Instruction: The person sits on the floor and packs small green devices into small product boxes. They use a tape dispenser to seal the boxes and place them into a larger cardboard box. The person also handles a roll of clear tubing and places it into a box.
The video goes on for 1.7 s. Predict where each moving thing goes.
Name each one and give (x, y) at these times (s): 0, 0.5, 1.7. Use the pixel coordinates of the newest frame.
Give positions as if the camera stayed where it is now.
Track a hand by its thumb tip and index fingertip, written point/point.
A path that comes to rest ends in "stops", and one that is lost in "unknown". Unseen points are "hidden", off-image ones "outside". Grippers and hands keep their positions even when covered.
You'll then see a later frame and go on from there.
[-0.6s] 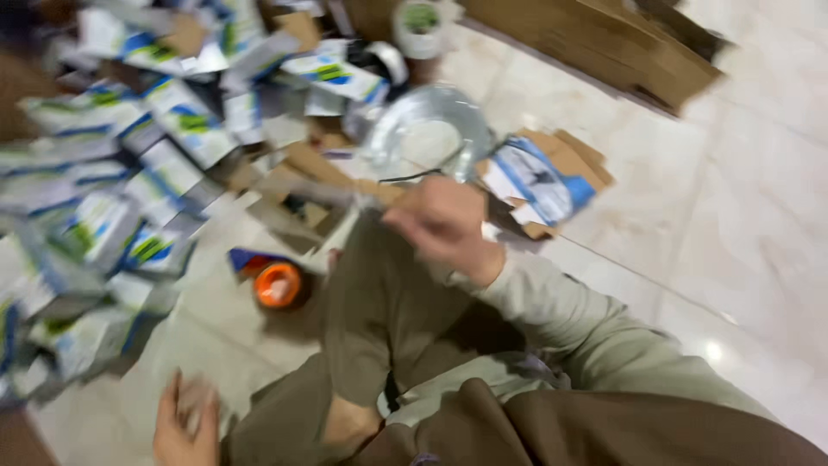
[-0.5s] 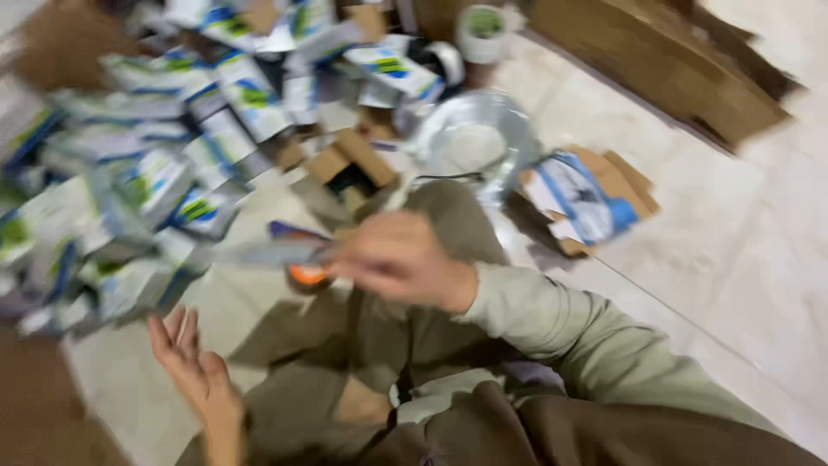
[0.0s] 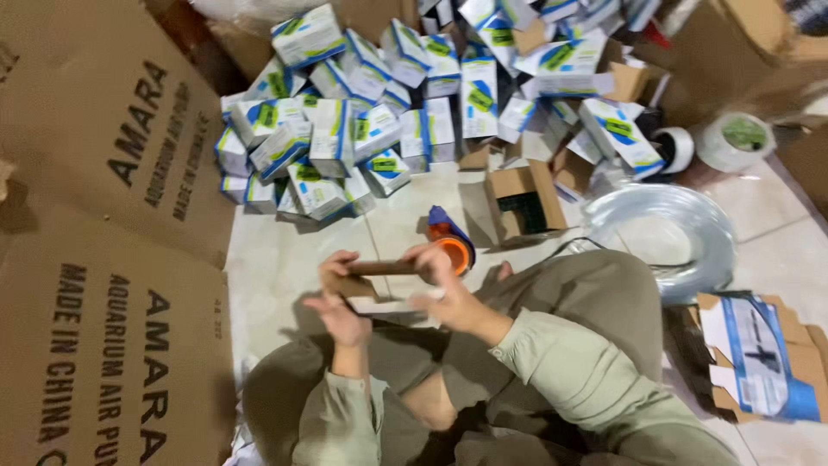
blue and white product box: (384, 285) (408, 286) (413, 307)
left hand: (300, 305)/(343, 278) (387, 275)/(373, 251) (388, 293)/(382, 261)
right hand: (412, 291)/(418, 269) (416, 260)/(421, 250) (410, 280)/(412, 282)

